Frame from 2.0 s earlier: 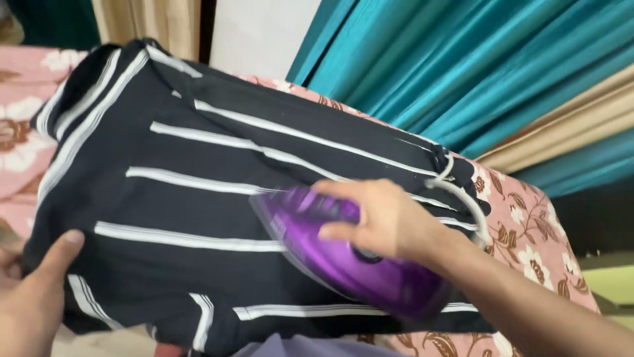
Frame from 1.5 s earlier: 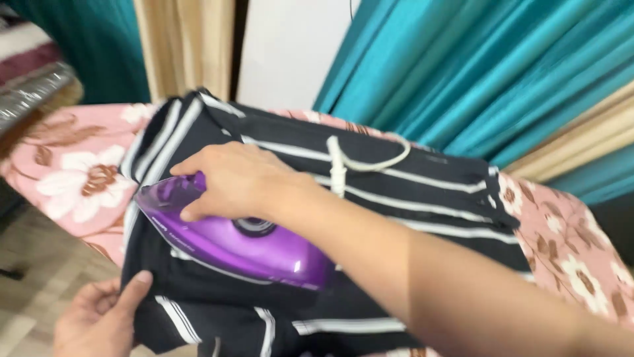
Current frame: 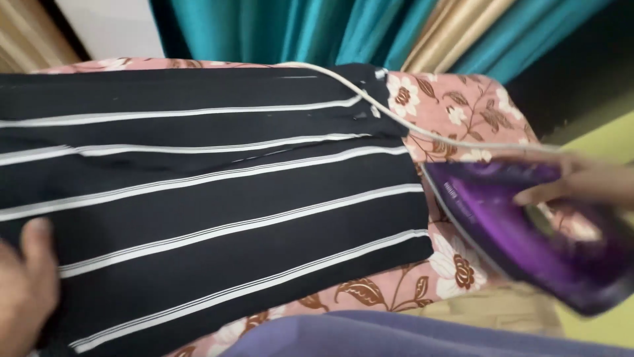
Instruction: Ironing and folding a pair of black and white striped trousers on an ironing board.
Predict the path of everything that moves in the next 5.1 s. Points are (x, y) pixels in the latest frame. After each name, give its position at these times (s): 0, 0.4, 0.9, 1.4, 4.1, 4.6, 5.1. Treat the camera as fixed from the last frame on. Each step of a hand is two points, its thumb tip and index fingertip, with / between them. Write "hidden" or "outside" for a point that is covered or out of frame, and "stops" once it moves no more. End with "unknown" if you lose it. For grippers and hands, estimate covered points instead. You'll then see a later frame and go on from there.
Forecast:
purple steam iron: (535, 230) (543, 109) (531, 133) stops
black and white striped trousers: (198, 188) (198, 188) (198, 188) (274, 154) (114, 135) (90, 149) (35, 187)
left hand: (48, 247)/(16, 229) (326, 139)/(305, 107) (417, 241)/(413, 189) (408, 214)/(412, 201) unknown
right hand: (511, 203)/(489, 165) (586, 135)/(610, 91) (484, 208)/(460, 213) (439, 114)/(387, 117) (372, 88)/(381, 90) (359, 108)/(369, 106) (427, 155)/(436, 152)

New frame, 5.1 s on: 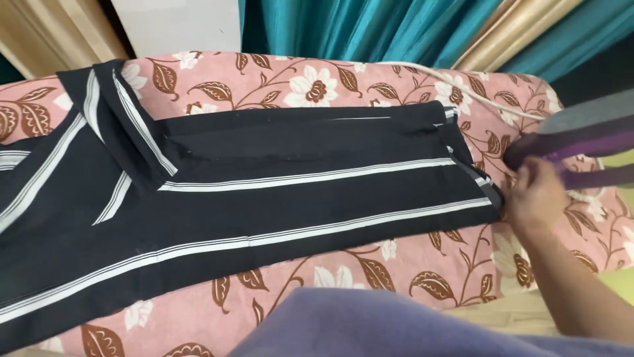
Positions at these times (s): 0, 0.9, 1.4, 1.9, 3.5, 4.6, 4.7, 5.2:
purple steam iron: (584, 144) (584, 144) (497, 196) (399, 186) (496, 184) (462, 199) (450, 165) (406, 176)
black and white striped trousers: (218, 193) (287, 196) (287, 196) (219, 200) (216, 201) (232, 193) stops
left hand: (69, 249)/(70, 208) (335, 254)/(327, 208) (333, 262)/(329, 221) outside (62, 245)/(24, 219) (339, 191)/(323, 151) (338, 193)/(324, 153) (209, 289)/(198, 243)

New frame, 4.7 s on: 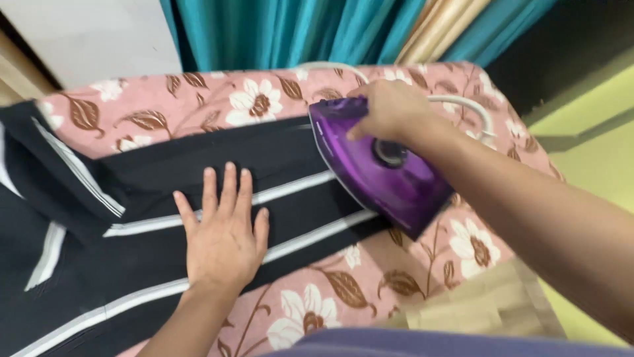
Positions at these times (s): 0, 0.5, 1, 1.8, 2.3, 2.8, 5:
purple steam iron: (381, 167) (324, 194) (175, 267) (392, 184) (458, 158) (532, 129) (532, 129)
black and white striped trousers: (158, 218) (158, 218) (168, 225) (163, 220) (163, 220) (163, 220) (198, 198)
left hand: (262, 216)/(242, 176) (127, 344)/(105, 297) outside (73, 299)/outside (223, 257)/(176, 224) (313, 240)/(289, 197) outside
right hand: (353, 145)/(345, 104) (312, 192)/(271, 149) (197, 267)/(121, 240) (357, 164)/(349, 115) unknown

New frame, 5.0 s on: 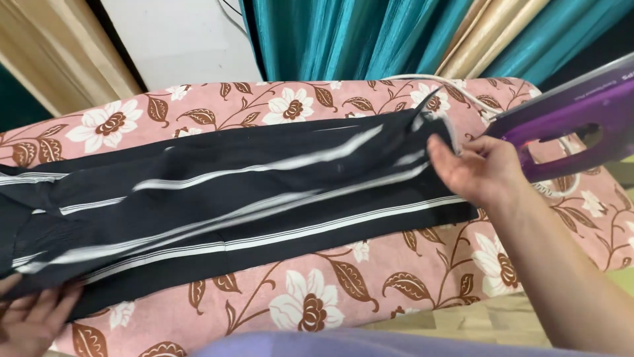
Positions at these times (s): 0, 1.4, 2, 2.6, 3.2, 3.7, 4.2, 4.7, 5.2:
black and white striped trousers: (238, 203) (216, 219) (230, 218) (221, 223) (232, 217) (227, 215) (207, 200) (226, 209) (230, 212)
left hand: (3, 274)/(8, 275) outside unknown
right hand: (467, 143)/(455, 137) (422, 180)/(410, 170) (382, 170)/(381, 155) (386, 180)/(388, 169) (411, 175)/(415, 152) (447, 163)/(454, 141) (415, 134)/(413, 110) (400, 162)/(415, 142) (419, 154)/(405, 135)

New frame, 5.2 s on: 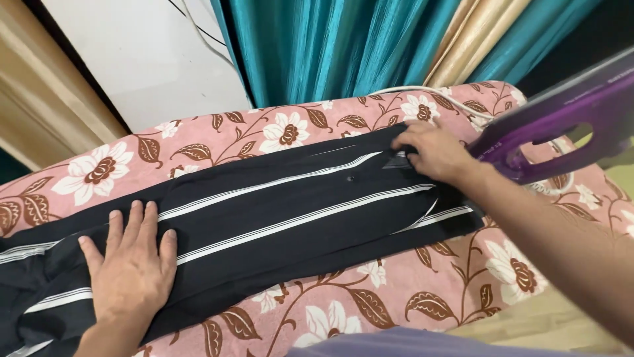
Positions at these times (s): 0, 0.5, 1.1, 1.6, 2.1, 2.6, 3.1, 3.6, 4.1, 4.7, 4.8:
purple steam iron: (560, 127) (560, 127) (551, 96) (166, 265) (94, 266) (422, 176) (440, 159) (178, 242) (182, 264) (248, 235) (269, 219)
black and white striped trousers: (238, 233) (236, 227) (236, 227) (204, 235) (212, 243) (212, 243) (212, 243) (206, 234) (189, 237) (45, 288) (45, 288)
left hand: (170, 236)/(148, 204) (224, 220)/(207, 181) (114, 328)/(54, 322) outside outside (203, 214)/(181, 185) (196, 225)/(172, 194) outside outside (96, 209)/(60, 186) (139, 216)/(107, 189)
right hand: (415, 156)/(399, 138) (455, 176)/(445, 160) (550, 94)/(543, 66) (200, 244)/(142, 215) (79, 262)/(52, 223) (384, 143)/(392, 120) (404, 118)/(423, 101) (136, 264)/(73, 249) (92, 304)/(44, 280) (132, 196)/(134, 187) (178, 195)/(174, 169)

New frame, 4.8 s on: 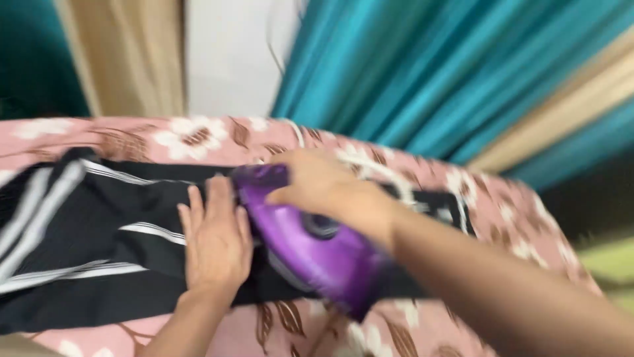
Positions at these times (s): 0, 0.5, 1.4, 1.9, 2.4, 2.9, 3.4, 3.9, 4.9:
purple steam iron: (312, 241) (510, 242) (573, 249) stops
black and white striped trousers: (213, 243) (213, 243) (472, 226) (297, 240) (168, 251) (356, 274) (368, 268) (390, 260) (390, 260)
left hand: (237, 204)/(217, 170) (266, 222)/(256, 187) (493, 225)/(488, 210) unknown
right hand: (275, 196)/(271, 171) (509, 200)/(502, 183) outside (563, 279)/(545, 261) (344, 227)/(343, 219) (441, 255)/(441, 233) (328, 213)/(345, 179) (413, 197)/(393, 177) (442, 215)/(448, 194)

